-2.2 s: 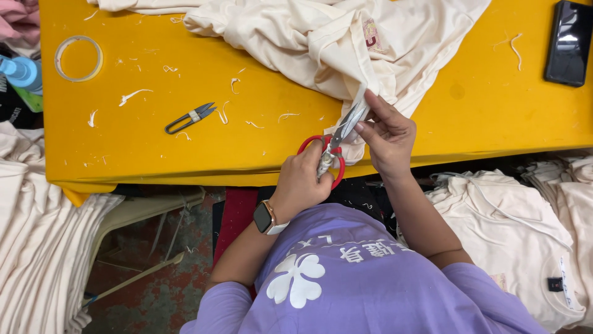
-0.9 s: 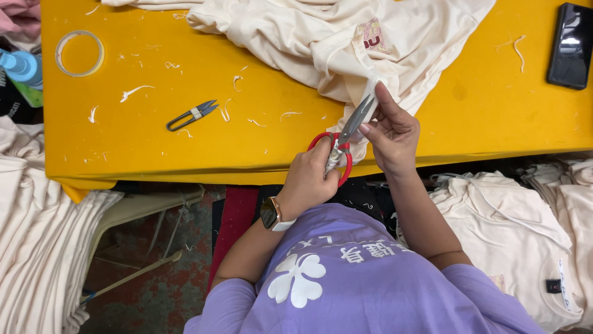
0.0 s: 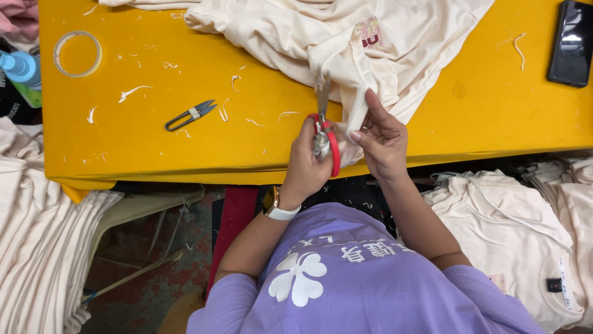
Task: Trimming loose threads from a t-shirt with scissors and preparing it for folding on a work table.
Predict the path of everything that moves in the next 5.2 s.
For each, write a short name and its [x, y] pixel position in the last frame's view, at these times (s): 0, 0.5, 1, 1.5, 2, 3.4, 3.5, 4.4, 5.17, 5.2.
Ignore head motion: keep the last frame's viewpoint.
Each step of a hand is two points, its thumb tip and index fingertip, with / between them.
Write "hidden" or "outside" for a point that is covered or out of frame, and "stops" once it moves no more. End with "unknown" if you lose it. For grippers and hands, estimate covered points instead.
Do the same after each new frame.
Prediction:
red-handled scissors: [322, 125] [299, 154] [262, 145] [279, 154] [300, 168] [324, 144] [326, 144] [331, 148] [335, 143] [335, 143]
cream t-shirt with logo: [357, 46] [341, 64] [345, 70] [347, 64] [345, 64] [347, 61] stops
left hand: [341, 149]/[332, 127] [322, 177]/[311, 162] [283, 159]/[273, 151] [307, 168]/[292, 160] [321, 185]/[308, 176] [317, 170]/[315, 145] [318, 171]/[317, 145] [326, 173]/[325, 151] [328, 171]/[328, 146] [328, 171]/[328, 147]
right hand: [351, 134]/[370, 93] [359, 69]/[364, 37] outside [317, 138]/[328, 127] [318, 130]/[322, 106] [344, 125]/[365, 83] [345, 125]/[365, 83] [354, 124]/[369, 93] stops

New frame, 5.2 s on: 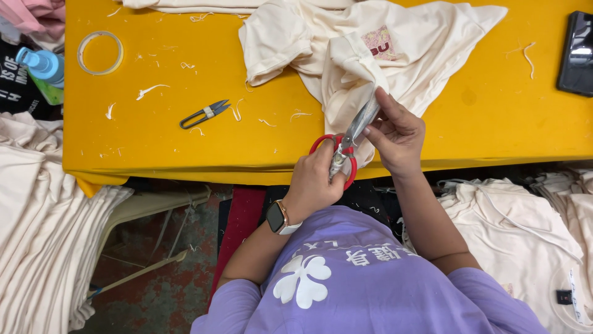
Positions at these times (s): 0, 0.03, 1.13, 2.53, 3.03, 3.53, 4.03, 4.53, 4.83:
right hand: [364, 129]/[383, 93] [364, 128]/[382, 94] [367, 131]/[389, 95] [367, 133]/[394, 95] [362, 137]/[388, 98] [358, 137]/[383, 100] [358, 136]/[380, 102] [356, 135]/[374, 104] [360, 130]/[371, 105]

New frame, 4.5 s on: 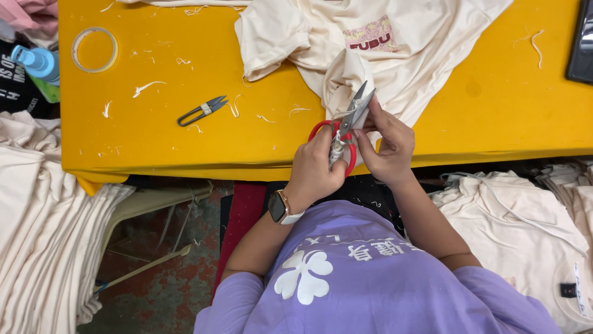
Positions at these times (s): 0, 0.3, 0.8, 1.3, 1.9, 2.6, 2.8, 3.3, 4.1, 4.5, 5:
red-handled scissors: [344, 130] [342, 129] [337, 133] [365, 85] [202, 19] [250, 88] [279, 118] [303, 155] [352, 77] [331, 98] [337, 132]
cream t-shirt with logo: [359, 54] [359, 55] [359, 54] [360, 57] [381, 58] [381, 12] [366, 22] [372, 38] [387, 28] [381, 18] [379, 26]
left hand: [339, 159]/[338, 134] [336, 160]/[337, 135] [334, 160]/[341, 139] [346, 95]/[364, 69] [249, 29]/outside [284, 80]/[281, 54] [304, 109]/[300, 82] [325, 151]/[334, 131] [388, 93]/[370, 76] [358, 117]/[348, 95] [331, 157]/[329, 139]
right hand: [355, 130]/[374, 98] [359, 124]/[370, 99] [361, 121]/[356, 105] [366, 102]/[372, 85] [518, 38]/[509, 23] outside [374, 64]/[369, 63] [359, 119]/[368, 111] [391, 85]/[407, 50] [381, 90]/[400, 54] [377, 106]/[408, 59]

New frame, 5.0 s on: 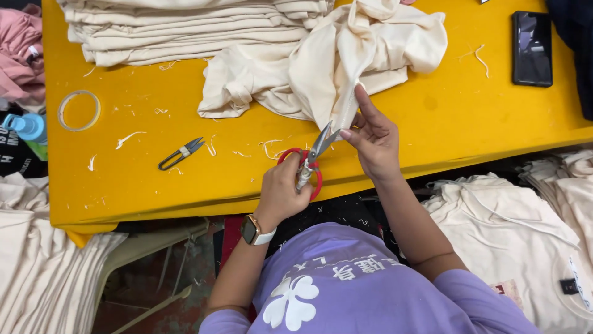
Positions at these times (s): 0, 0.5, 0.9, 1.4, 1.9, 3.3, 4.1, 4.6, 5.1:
red-handled scissors: [309, 161] [318, 160] [323, 156] [326, 156] [329, 155] [333, 153] stops
left hand: [307, 184]/[302, 168] [313, 181]/[311, 166] [317, 179]/[316, 163] [320, 179]/[319, 162] [322, 180]/[321, 160] [325, 180]/[327, 162] [328, 180]/[327, 160] [330, 179]/[330, 161] [331, 180]/[332, 165]
right hand: [340, 133]/[359, 89] [348, 131]/[363, 99] [344, 138]/[363, 104] [349, 134]/[366, 105] [349, 135]/[366, 100] [360, 134]/[373, 107] [357, 132]/[373, 102] [360, 131]/[375, 103] [364, 130]/[377, 104]

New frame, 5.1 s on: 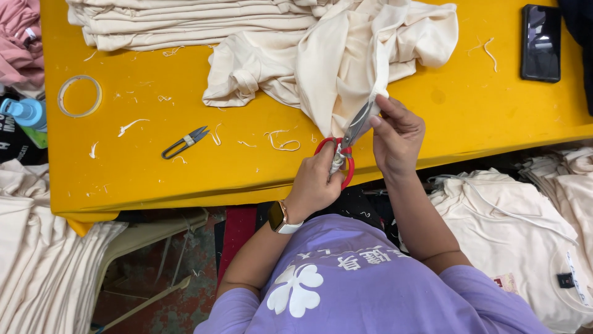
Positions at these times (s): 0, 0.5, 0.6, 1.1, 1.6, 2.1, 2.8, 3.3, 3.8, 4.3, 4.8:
right hand: [371, 122]/[386, 96] [364, 128]/[380, 97] [369, 123]/[378, 100] [361, 130]/[378, 95] [363, 129]/[379, 98] [367, 125]/[382, 98] [364, 125]/[383, 92] [372, 121]/[387, 95] [375, 122]/[392, 97] [373, 125]/[392, 95] [373, 127]/[395, 92]

